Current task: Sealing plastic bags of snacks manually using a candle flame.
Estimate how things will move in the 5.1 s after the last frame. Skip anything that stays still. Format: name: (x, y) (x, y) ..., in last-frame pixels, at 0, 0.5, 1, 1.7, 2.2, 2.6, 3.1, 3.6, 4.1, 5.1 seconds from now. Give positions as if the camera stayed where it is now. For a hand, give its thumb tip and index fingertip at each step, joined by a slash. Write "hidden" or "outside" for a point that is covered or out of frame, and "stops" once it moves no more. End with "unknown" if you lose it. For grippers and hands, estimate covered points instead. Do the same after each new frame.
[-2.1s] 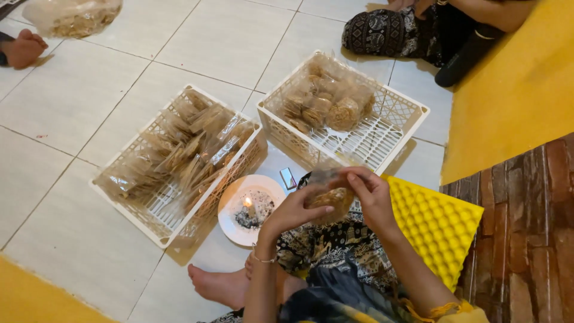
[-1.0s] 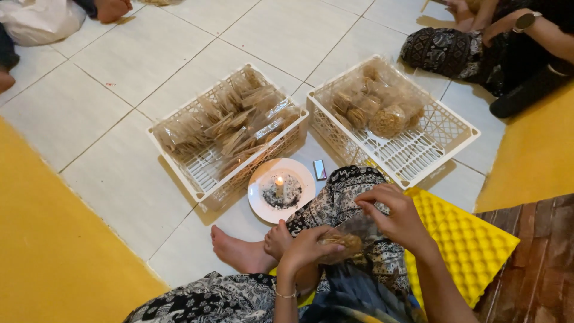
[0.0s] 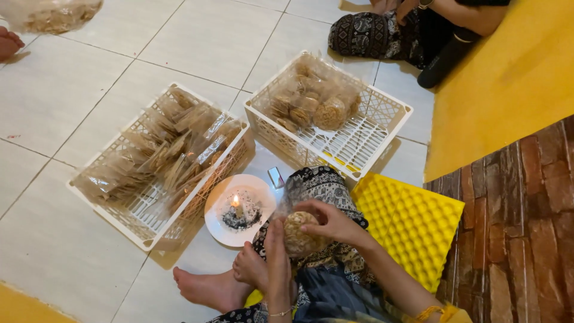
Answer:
clear plastic bag of round crackers: (299, 230) (284, 234) (285, 225) (286, 225) (281, 229) (278, 235) (279, 241) (297, 236) (313, 235) (320, 221)
left hand: (280, 223)/(263, 247) (241, 229)/(251, 220) (263, 224)/(268, 226) (266, 226)/(260, 219) (263, 234)/(259, 224) (256, 235)/(257, 231) (254, 239)/(256, 231) (288, 235)/(288, 228) (303, 235)/(304, 230) (309, 214)/(306, 212)
right hand: (299, 230)/(294, 210) (293, 250)/(285, 236) (304, 210)/(298, 209) (307, 208)/(302, 199) (301, 216)/(295, 206) (296, 229)/(287, 212) (293, 229)/(288, 224) (302, 229)/(296, 224) (320, 228)/(314, 223) (331, 210)/(328, 202)

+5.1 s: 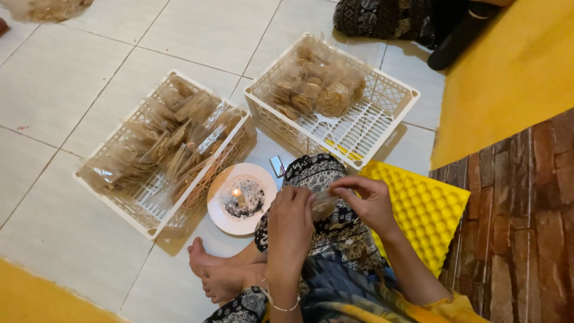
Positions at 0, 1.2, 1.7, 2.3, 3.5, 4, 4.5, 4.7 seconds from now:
clear plastic bag of round crackers: (324, 205) (339, 180) (329, 183) (335, 190) (334, 195) (330, 194) (341, 191) (343, 193)
left hand: (312, 198)/(310, 197) (330, 174)/(334, 175) (318, 174)/(326, 182) (325, 178)/(325, 180) (324, 183)/(323, 184) (312, 183)/(314, 186) (331, 183)/(329, 176) (337, 183)/(336, 179)
right hand: (335, 194)/(333, 186) (352, 165)/(352, 156) (359, 154)/(345, 146) (346, 169)/(340, 167) (346, 173)/(341, 175) (351, 170)/(346, 172) (346, 174)/(340, 174) (347, 175)/(341, 175)

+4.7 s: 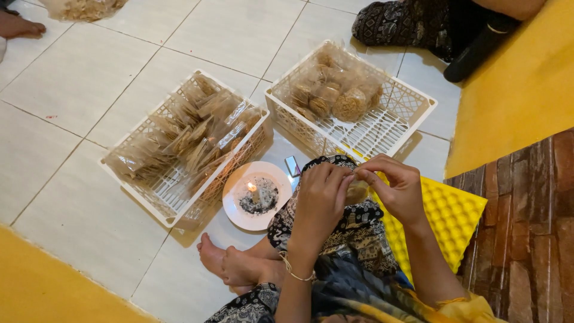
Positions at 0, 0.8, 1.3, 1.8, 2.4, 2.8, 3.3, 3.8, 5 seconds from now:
clear plastic bag of round crackers: (357, 188) (351, 190) (349, 191) (354, 187) (349, 184) (353, 183) (354, 181) (354, 182) (368, 182)
left hand: (352, 177)/(351, 174) (342, 176)/(346, 181) (340, 176)/(347, 182) (345, 177)/(349, 179) (332, 174)/(336, 179) (332, 173)/(335, 181) (329, 170)/(331, 178) (329, 170)/(323, 187) (363, 169)/(360, 177)
right hand: (361, 172)/(355, 171) (375, 161)/(354, 163) (357, 177)/(346, 171) (358, 171)/(355, 170) (369, 159)/(364, 161) (374, 158)/(370, 159) (380, 156)/(376, 159) (379, 160)/(376, 161) (372, 167)/(369, 169)

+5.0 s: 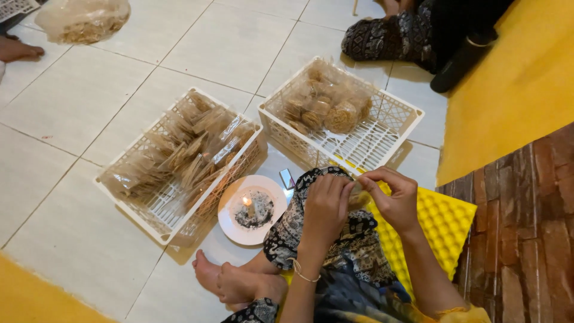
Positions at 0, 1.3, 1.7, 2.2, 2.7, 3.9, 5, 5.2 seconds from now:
clear plastic bag of round crackers: (359, 194) (329, 214) (325, 214) (333, 206) (330, 197) (322, 202) (339, 197) (338, 194)
left hand: (352, 181)/(350, 189) (327, 193)/(336, 193) (326, 195)/(334, 202) (333, 194)/(333, 197) (325, 185)/(324, 186) (307, 184)/(316, 190) (327, 187)/(329, 189) (326, 181)/(329, 187)
right hand: (362, 179)/(359, 181) (337, 199)/(333, 197) (333, 195)/(329, 197) (337, 190)/(331, 189) (336, 188)/(330, 182) (333, 184)/(326, 170) (345, 182)/(339, 180) (343, 183)/(338, 181)

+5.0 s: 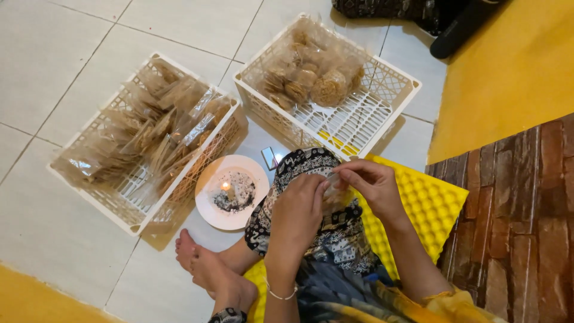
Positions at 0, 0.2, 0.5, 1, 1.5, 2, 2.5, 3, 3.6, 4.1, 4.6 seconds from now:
clear plastic bag of round crackers: (335, 192) (335, 188) (336, 189) (337, 188) (335, 195) (311, 205) (310, 211) (295, 208) (294, 207) (294, 204) (298, 197)
left hand: (323, 184)/(325, 184) (322, 177)/(324, 182) (325, 177)/(327, 182) (325, 181)/(330, 183) (333, 188)/(331, 191) (298, 204)/(305, 201) (291, 206)/(298, 204) (274, 205)/(278, 203) (269, 202)/(270, 202) (263, 195)/(265, 198) (267, 183)/(267, 185)
right hand: (343, 173)/(336, 171) (341, 173)/(335, 171) (341, 172)/(336, 169) (345, 173)/(338, 169) (341, 184)/(336, 180) (320, 190)/(315, 191) (330, 185)/(326, 187) (316, 182)/(311, 183) (317, 180)/(311, 180) (318, 175)/(312, 176) (325, 171)/(319, 170)

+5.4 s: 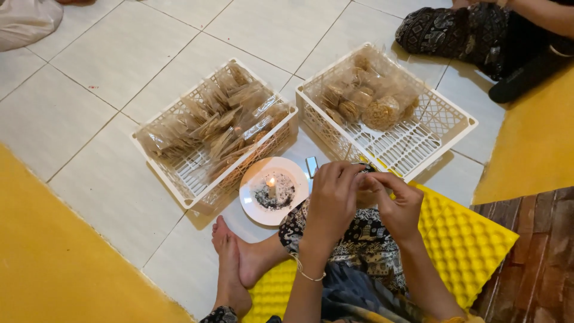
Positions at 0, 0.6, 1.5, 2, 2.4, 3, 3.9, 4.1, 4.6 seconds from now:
clear plastic bag of round crackers: (366, 192) (365, 198) (367, 206) (372, 203) (354, 203) (325, 206) (323, 194) (330, 186) (353, 184)
left hand: (359, 175)/(364, 167) (364, 182)/(360, 183) (361, 189)/(367, 195) (365, 196)/(366, 198) (337, 197)/(342, 198) (306, 194)/(307, 198) (274, 175)/(305, 177) (305, 167)/(309, 170) (329, 161)/(336, 166)
right hand: (371, 176)/(363, 178) (374, 179)/(365, 183) (378, 185)/(361, 199) (383, 182)/(373, 199) (377, 175)/(367, 194) (356, 168)/(348, 192) (365, 157)/(350, 178) (374, 153)/(355, 175) (390, 155)/(376, 168)

